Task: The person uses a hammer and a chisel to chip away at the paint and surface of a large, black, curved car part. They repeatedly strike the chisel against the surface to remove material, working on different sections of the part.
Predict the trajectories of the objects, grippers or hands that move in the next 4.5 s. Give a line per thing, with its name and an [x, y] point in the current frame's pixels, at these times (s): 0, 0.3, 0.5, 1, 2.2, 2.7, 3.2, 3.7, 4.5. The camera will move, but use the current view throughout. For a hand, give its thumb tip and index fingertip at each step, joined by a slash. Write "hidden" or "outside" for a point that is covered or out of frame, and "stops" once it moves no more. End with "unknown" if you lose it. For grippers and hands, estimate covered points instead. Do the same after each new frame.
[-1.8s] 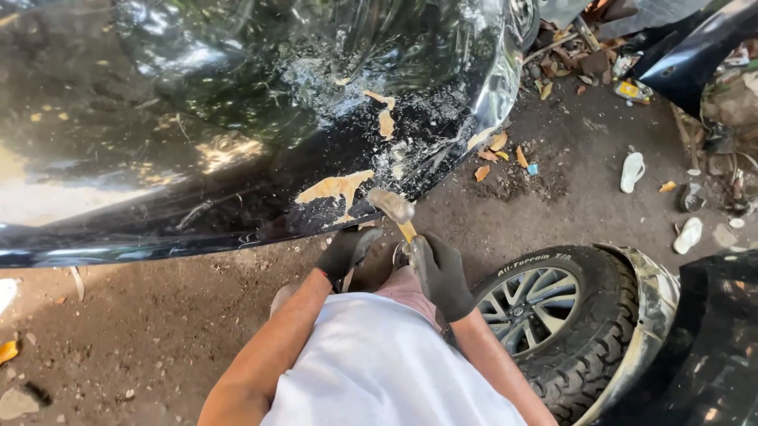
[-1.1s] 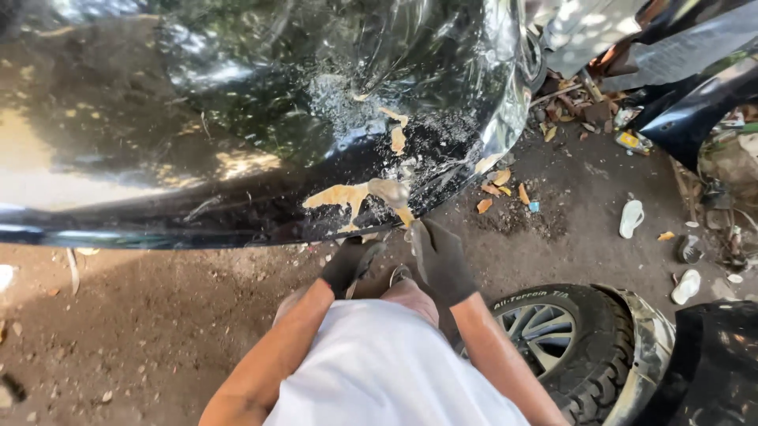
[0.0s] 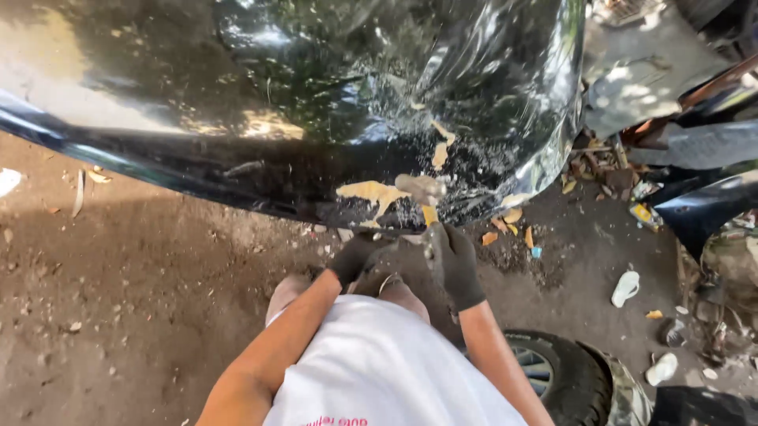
hammer with yellow handle: [429, 213] [428, 225] [417, 230] [417, 194] [414, 205] [426, 220] [404, 214] [416, 218] [404, 237]
metal chisel bar: [356, 274] [354, 270] [351, 274] hidden hidden [345, 275] hidden hidden [333, 282]
left hand: [393, 245]/[395, 230] [383, 241]/[378, 248] [382, 244]/[383, 237] [377, 247]/[378, 239] [375, 243]/[378, 235] [364, 244]/[363, 244] [363, 243]/[362, 249] [369, 249]/[364, 249] [356, 248]/[356, 243]
right hand: [436, 226]/[425, 242] [434, 240]/[424, 254] [427, 245]/[416, 254] [428, 208]/[424, 208] [426, 219]/[424, 220] [430, 234]/[422, 245] [412, 227]/[412, 235] [423, 227]/[416, 222] [410, 251]/[403, 259]

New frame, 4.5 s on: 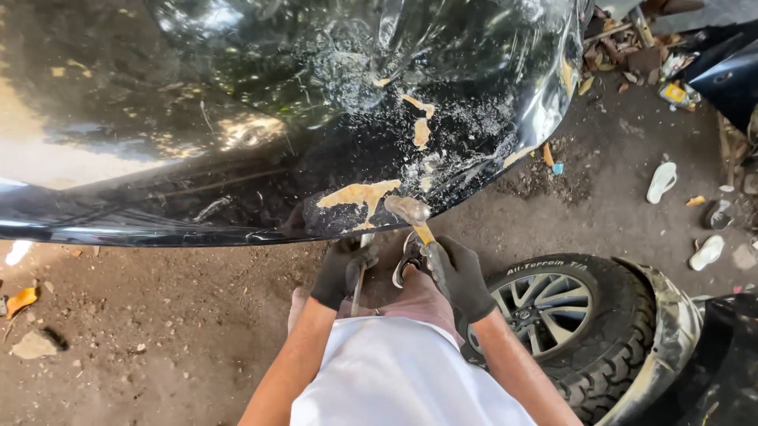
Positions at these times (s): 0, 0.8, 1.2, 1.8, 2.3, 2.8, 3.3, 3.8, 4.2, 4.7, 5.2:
hammer with yellow handle: [423, 232] [416, 216] [435, 219] [433, 223] [426, 230] [438, 217] [439, 205] [431, 225] [415, 193] [445, 205] [457, 202]
metal chisel bar: [358, 284] [385, 282] [389, 279] [388, 283] [388, 287] [389, 278] [390, 276] [390, 281] [384, 281] [379, 271] [374, 289]
left hand: [373, 246]/[371, 240] [405, 242]/[404, 237] [411, 242]/[409, 237] [407, 240]/[407, 231] [407, 242]/[409, 234] [413, 235]/[413, 228] [410, 241]/[414, 231] [405, 238]/[411, 231] [398, 243]/[402, 236] [387, 239]/[391, 232] [377, 234]/[367, 225]
right hand: [431, 246]/[426, 254] [430, 225]/[433, 234] [446, 228]/[444, 234] [445, 232]/[438, 233] [439, 240]/[434, 239] [450, 227]/[448, 229] [450, 219]/[451, 228] [442, 231]/[437, 229] [425, 203]/[429, 210] [450, 219]/[447, 228] [466, 214]/[464, 224]

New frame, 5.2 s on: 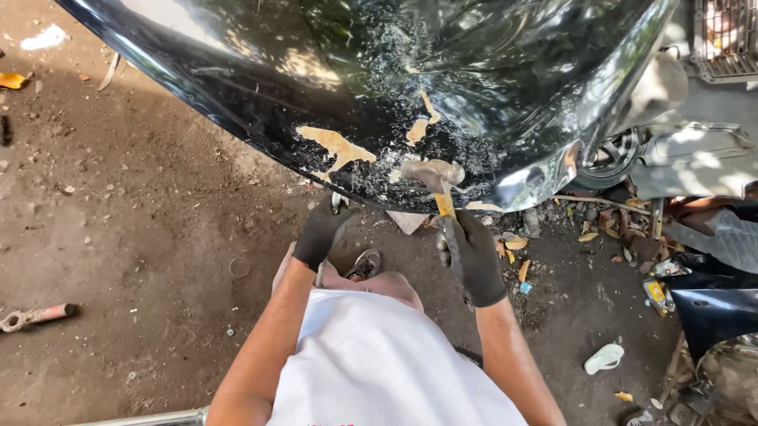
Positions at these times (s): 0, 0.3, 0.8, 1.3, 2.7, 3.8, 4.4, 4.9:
hammer with yellow handle: [444, 204] [447, 209] [392, 176] [268, 204] [297, 194] [350, 163] [295, 157] [342, 169]
metal chisel bar: [323, 258] [328, 259] hidden hidden hidden [310, 241] [310, 245] [310, 251]
left hand: [355, 208]/[351, 197] [355, 212]/[357, 202] [340, 221]/[336, 209] [309, 229]/[296, 217] [317, 230]/[318, 220] [329, 248]/[321, 254] [333, 249]/[325, 253] [327, 252]/[328, 255]
right hand: [446, 218]/[440, 229] [448, 226]/[438, 225] [406, 191]/[404, 175] [296, 213]/[271, 192] [316, 204]/[299, 182] [365, 179]/[360, 152] [310, 168]/[311, 159] [352, 181]/[349, 163]

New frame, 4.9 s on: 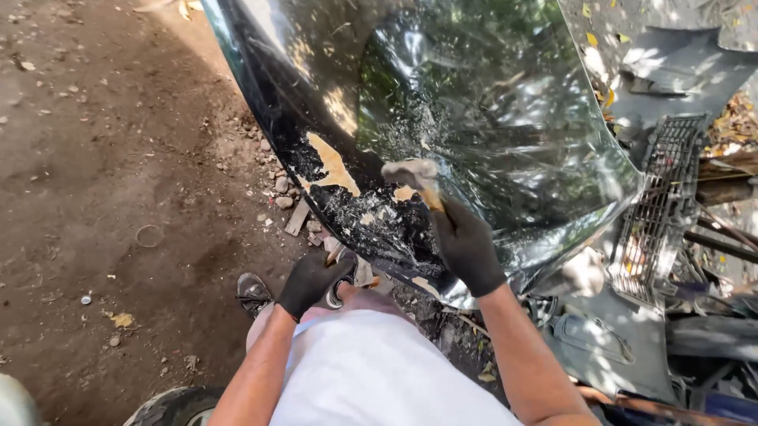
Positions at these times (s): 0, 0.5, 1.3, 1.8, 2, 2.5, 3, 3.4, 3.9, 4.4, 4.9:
hammer with yellow handle: [431, 199] [485, 257] [482, 254] [477, 246] [479, 243] [479, 243] [483, 242] [485, 237] [486, 233] [480, 248] [476, 238]
metal chisel bar: [333, 257] [364, 265] [349, 256] [353, 270] [355, 277] [359, 294] [373, 299] [372, 305] [369, 311] [347, 305] [383, 303]
left hand: [351, 264]/[343, 270] [366, 274]/[372, 266] [353, 263]/[358, 259] [376, 263]/[378, 259] [374, 264]/[374, 272] [383, 260]/[389, 260] [390, 271]/[393, 277] [400, 282]/[402, 282] [410, 277]/[410, 286] [384, 277]/[381, 275] [419, 268]/[406, 285]
right hand: [436, 212]/[437, 198] [490, 273]/[493, 264] [486, 267]/[485, 264] [479, 255]/[480, 254] [481, 251]/[482, 250] [477, 249]/[483, 250] [483, 250]/[484, 249] [485, 245]/[488, 242] [486, 240]/[489, 240] [478, 262]/[484, 262] [476, 247]/[483, 244]

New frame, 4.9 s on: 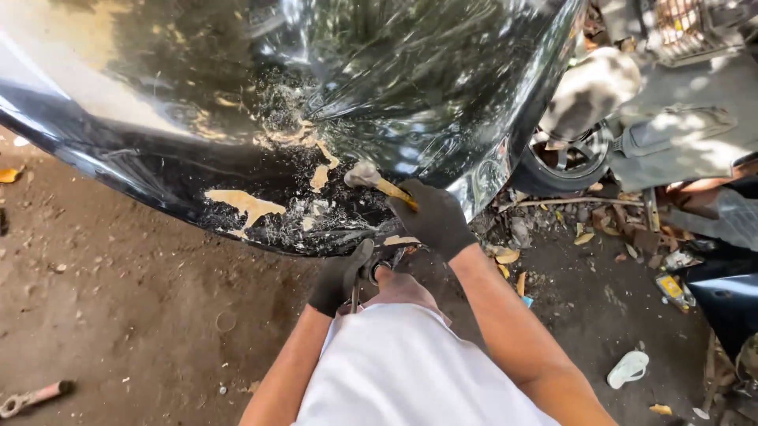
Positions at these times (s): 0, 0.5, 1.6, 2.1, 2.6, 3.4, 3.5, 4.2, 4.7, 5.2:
hammer with yellow handle: [390, 189] [398, 206] [384, 199] [384, 190] [383, 193] [403, 222] [404, 222] [385, 205] [397, 215] [380, 212]
left hand: [367, 242]/[368, 263] [379, 240]/[373, 274] [379, 238]/[382, 253] [379, 238]/[382, 251] [381, 239]/[385, 261] [376, 235]/[386, 243] [377, 234]/[384, 248] [377, 236]/[388, 239] [374, 246]/[383, 242] [375, 238]/[383, 249]
right hand: [392, 199]/[402, 189] [409, 222]/[408, 189] [393, 212]/[390, 186] [391, 206]/[390, 183] [397, 208]/[394, 191] [414, 239]/[411, 210] [413, 236]/[409, 211] [404, 220]/[399, 195] [413, 230]/[411, 207] [395, 226]/[391, 201]

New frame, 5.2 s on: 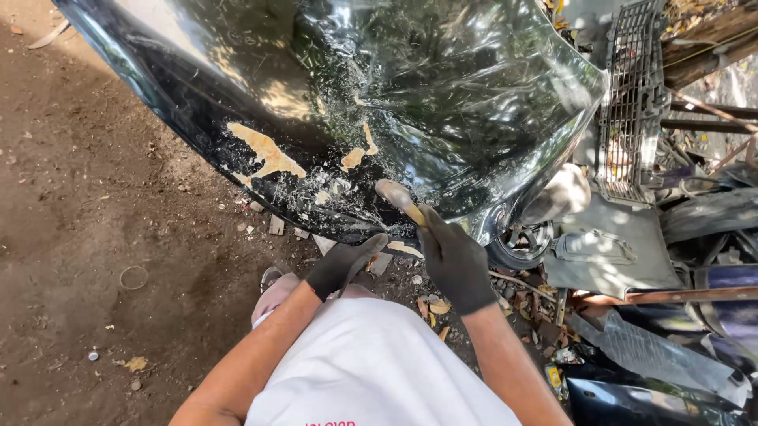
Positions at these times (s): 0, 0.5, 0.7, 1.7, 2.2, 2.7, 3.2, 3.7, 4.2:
hammer with yellow handle: [415, 213] [434, 226] [428, 220] [422, 230] [433, 226] [425, 219] [421, 222] [428, 243] [430, 226]
right hand: [426, 230]/[427, 206] [440, 233]/[441, 210] [434, 238]/[434, 218] [433, 253]/[429, 241] [444, 243]/[447, 223] [432, 237]/[432, 216] [432, 242]/[431, 222] [445, 249]/[439, 230] [440, 243]/[438, 224]

